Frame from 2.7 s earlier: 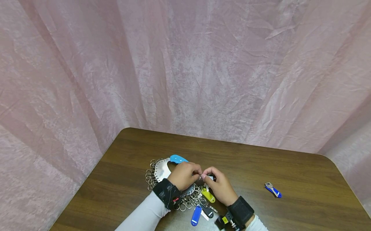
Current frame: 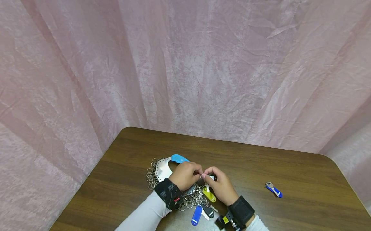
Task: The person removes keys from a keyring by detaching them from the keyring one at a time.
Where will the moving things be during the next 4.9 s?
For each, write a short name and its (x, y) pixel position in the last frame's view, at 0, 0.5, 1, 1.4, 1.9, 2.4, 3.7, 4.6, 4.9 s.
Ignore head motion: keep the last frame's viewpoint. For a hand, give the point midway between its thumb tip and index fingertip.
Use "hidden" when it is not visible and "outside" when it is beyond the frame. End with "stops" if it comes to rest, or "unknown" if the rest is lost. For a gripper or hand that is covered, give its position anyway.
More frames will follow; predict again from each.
silver key with black tag: (210, 180) (210, 180) (210, 180) (210, 180) (210, 180) (213, 178) (240, 187) (268, 195) (275, 198)
right hand: (201, 174) (202, 174) (202, 175) (202, 174) (202, 174) (206, 171) (235, 179) (262, 187) (269, 191)

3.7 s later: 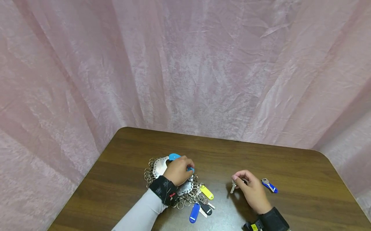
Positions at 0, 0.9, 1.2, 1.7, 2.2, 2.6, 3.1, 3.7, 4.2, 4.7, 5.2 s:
silver key with black tag: (237, 184) (263, 191) (270, 193) (274, 197) stops
left hand: (191, 169) (195, 176) (195, 176) (195, 176) (196, 177) (197, 180) (196, 183) (197, 182) (199, 180) stops
right hand: (231, 176) (258, 183) (265, 187) (269, 191) (270, 193) (267, 188) (238, 184) (211, 183) (200, 183) (197, 185) (197, 183)

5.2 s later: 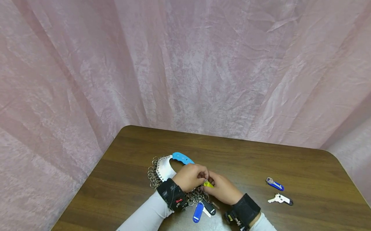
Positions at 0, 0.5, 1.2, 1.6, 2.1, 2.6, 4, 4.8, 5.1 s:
key with yellow tag: (209, 185) (209, 183) (209, 182) (212, 181) (212, 179) (213, 180) stops
right hand: (200, 183) (204, 184) (204, 182) (205, 181) (206, 180) stops

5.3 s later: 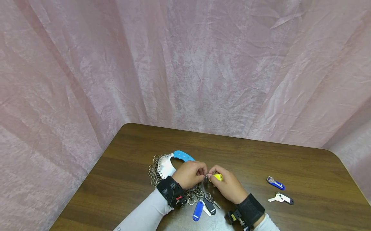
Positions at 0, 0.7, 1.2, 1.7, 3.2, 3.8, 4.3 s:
key with yellow tag: (216, 177) (215, 179) (210, 183) stops

